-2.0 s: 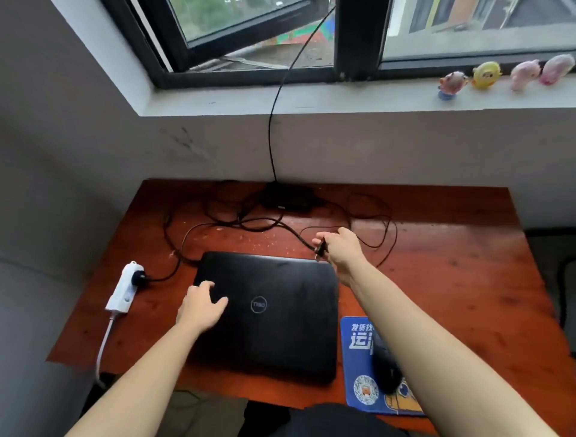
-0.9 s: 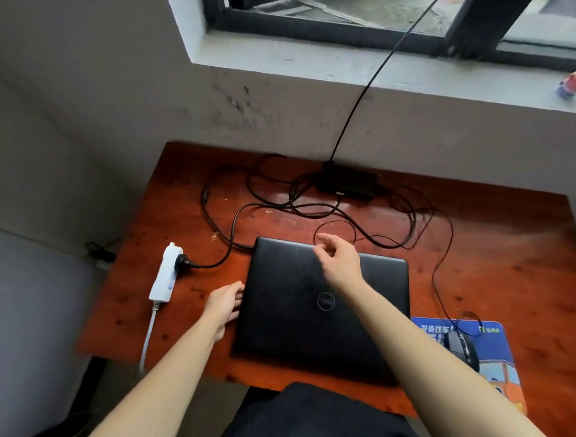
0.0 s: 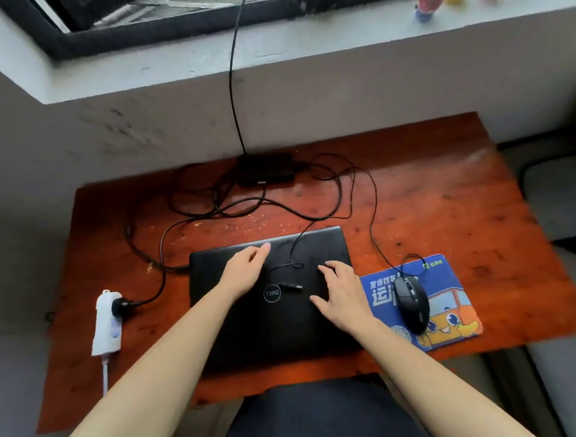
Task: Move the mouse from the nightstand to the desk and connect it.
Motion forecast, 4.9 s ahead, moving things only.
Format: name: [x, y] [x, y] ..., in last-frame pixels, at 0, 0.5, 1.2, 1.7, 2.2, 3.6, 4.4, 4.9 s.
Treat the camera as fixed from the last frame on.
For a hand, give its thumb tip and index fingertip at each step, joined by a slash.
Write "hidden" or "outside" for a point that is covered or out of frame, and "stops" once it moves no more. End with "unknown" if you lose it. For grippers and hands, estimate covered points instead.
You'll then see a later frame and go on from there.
thin black mouse cable with USB plug: [290, 286] [233, 269] [167, 296] [183, 318] [182, 337] [182, 310] [184, 310] [182, 305]
left hand: [269, 246]/[268, 262] [229, 271]/[221, 290] [152, 299]/[163, 315] [163, 306]/[161, 313] [168, 313]/[165, 310] [182, 309]/[185, 303] [184, 311]/[186, 306] [182, 306]/[184, 303]
right hand: [312, 296]/[321, 264] [305, 296]/[315, 269] [218, 271]/[221, 256] [196, 225]/[207, 222] [211, 242]/[221, 245] [210, 281]/[213, 263] stops

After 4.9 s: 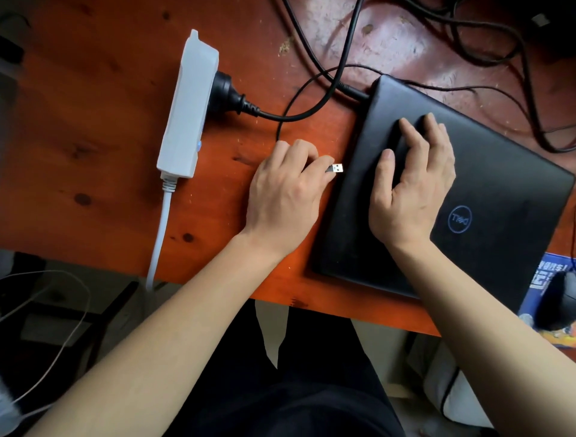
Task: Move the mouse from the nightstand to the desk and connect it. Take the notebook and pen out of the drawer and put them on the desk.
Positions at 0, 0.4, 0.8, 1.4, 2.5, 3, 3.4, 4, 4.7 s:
left hand: [326, 168]/[322, 163] [331, 165]/[327, 161] [331, 163]/[326, 162] [325, 170]/[320, 149] [320, 142]/[308, 114] [342, 194]/[282, 156] unknown
right hand: [391, 154]/[407, 125] [392, 152]/[407, 124] [391, 154]/[406, 125] [391, 154]/[405, 125] [392, 153]/[406, 124] [438, 179]/[436, 128] unknown

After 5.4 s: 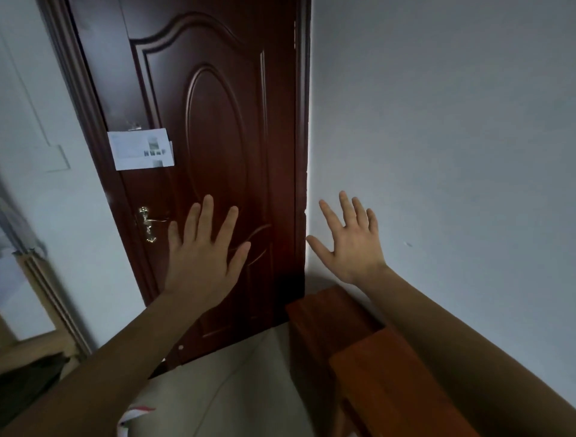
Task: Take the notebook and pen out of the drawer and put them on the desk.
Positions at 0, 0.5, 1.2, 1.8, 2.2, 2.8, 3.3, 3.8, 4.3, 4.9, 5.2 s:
wooden drawer: hidden hidden hidden [301, 334] [301, 334] [309, 357] [309, 354] [305, 351] [292, 360] [291, 340] [291, 340]
left hand: [244, 244]/[230, 212] [279, 195]/[272, 178] [314, 190]/[317, 180] [313, 267]/[317, 258] [290, 303]/[287, 295] [287, 333]/[291, 326] [288, 329]/[292, 324] [281, 331]/[286, 324] [263, 338]/[269, 336] [283, 329]/[291, 324] [292, 336]/[292, 336]
right hand: [311, 234]/[325, 201] [314, 197]/[328, 178] [335, 205]/[353, 195] [333, 294]/[351, 302] [311, 361]/[317, 370] [312, 382]/[333, 398] [313, 373]/[331, 385] [309, 376]/[330, 391] [283, 390]/[297, 402] [300, 369]/[317, 369] [306, 367]/[318, 380]

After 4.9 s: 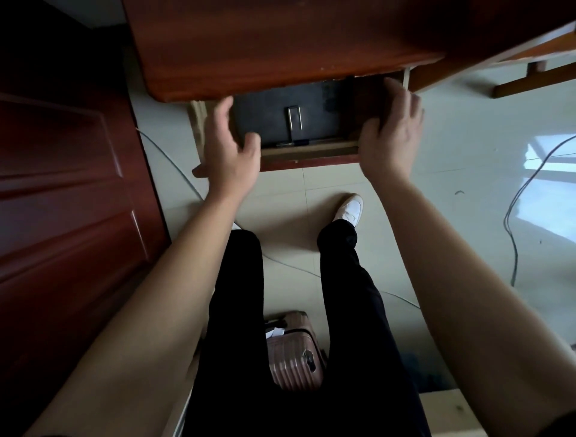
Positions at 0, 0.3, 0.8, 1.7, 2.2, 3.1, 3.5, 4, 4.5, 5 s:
wooden drawer: [301, 140] [301, 140] [301, 140] [301, 140] [301, 140] [301, 140] [301, 140] [301, 140] [301, 140] [303, 123]
gray ring-bound notebook: [288, 108] [292, 107] [293, 106] [309, 145] outside outside stops
black and clear pen: [306, 142] [306, 142] [306, 142] [306, 142] [306, 142] [305, 142] [310, 89] [370, 2] stops
left hand: [249, 136]/[231, 105] [253, 113]/[242, 109] [257, 117]/[246, 109] [257, 157]/[234, 160] outside [255, 62]/[206, 13] [256, 62]/[208, 12] [256, 63]/[208, 9] [262, 125]/[220, 85] [272, 161]/[245, 88]
right hand: [378, 131]/[390, 85] [339, 109]/[365, 90] [341, 87]/[370, 92] [375, 150]/[384, 155] [357, 7]/outside [291, 145]/[305, 137] [305, 89]/[317, 83] [343, 11]/outside [319, 156]/[366, 126] [339, 151]/[378, 85]

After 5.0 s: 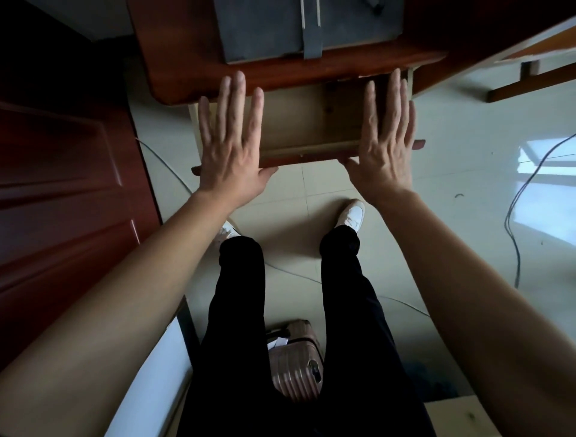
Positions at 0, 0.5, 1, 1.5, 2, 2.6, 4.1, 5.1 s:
wooden drawer: [308, 124] [307, 86] [304, 88] [304, 88] hidden hidden hidden hidden
gray ring-bound notebook: [309, 20] [309, 20] [309, 20] [310, 32] [304, 56] [315, 120] outside outside
black and clear pen: [373, 5] [373, 5] [373, 5] [341, 3] [402, 54] [443, 80] outside outside
left hand: [276, 164]/[250, 90] [268, 94]/outside outside outside [292, 56]/[242, 3] [301, 107]/[289, 90] unknown
right hand: [344, 153]/[383, 85] [356, 75]/outside [366, 32]/outside [370, 31]/[377, 32] [379, 100]/[388, 76] [406, 127]/[391, 121] outside outside

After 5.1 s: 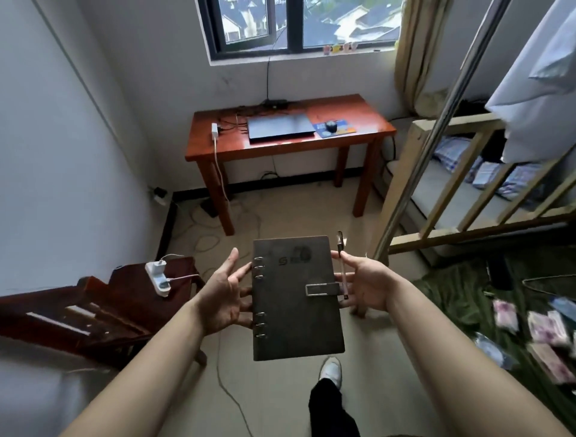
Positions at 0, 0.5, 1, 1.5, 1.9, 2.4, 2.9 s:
gray ring-bound notebook: [296, 296] [311, 168] [315, 109] [333, 87] [342, 92] [343, 105] [341, 104]
black and clear pen: [343, 265] [340, 155] [338, 103] [351, 82] [354, 87] [353, 102] [343, 99]
left hand: [241, 250]/[261, 260] [275, 135]/[286, 152] [292, 86]/[301, 100] [318, 69]/[322, 81] [327, 80]/[331, 89] [331, 92]/[335, 102] [321, 95]/[315, 102]
right hand: [341, 255]/[325, 257] [339, 148]/[329, 152] [337, 97]/[331, 102] [350, 79]/[346, 81] [351, 85]/[348, 88] [351, 98]/[349, 103] [340, 98]/[341, 101]

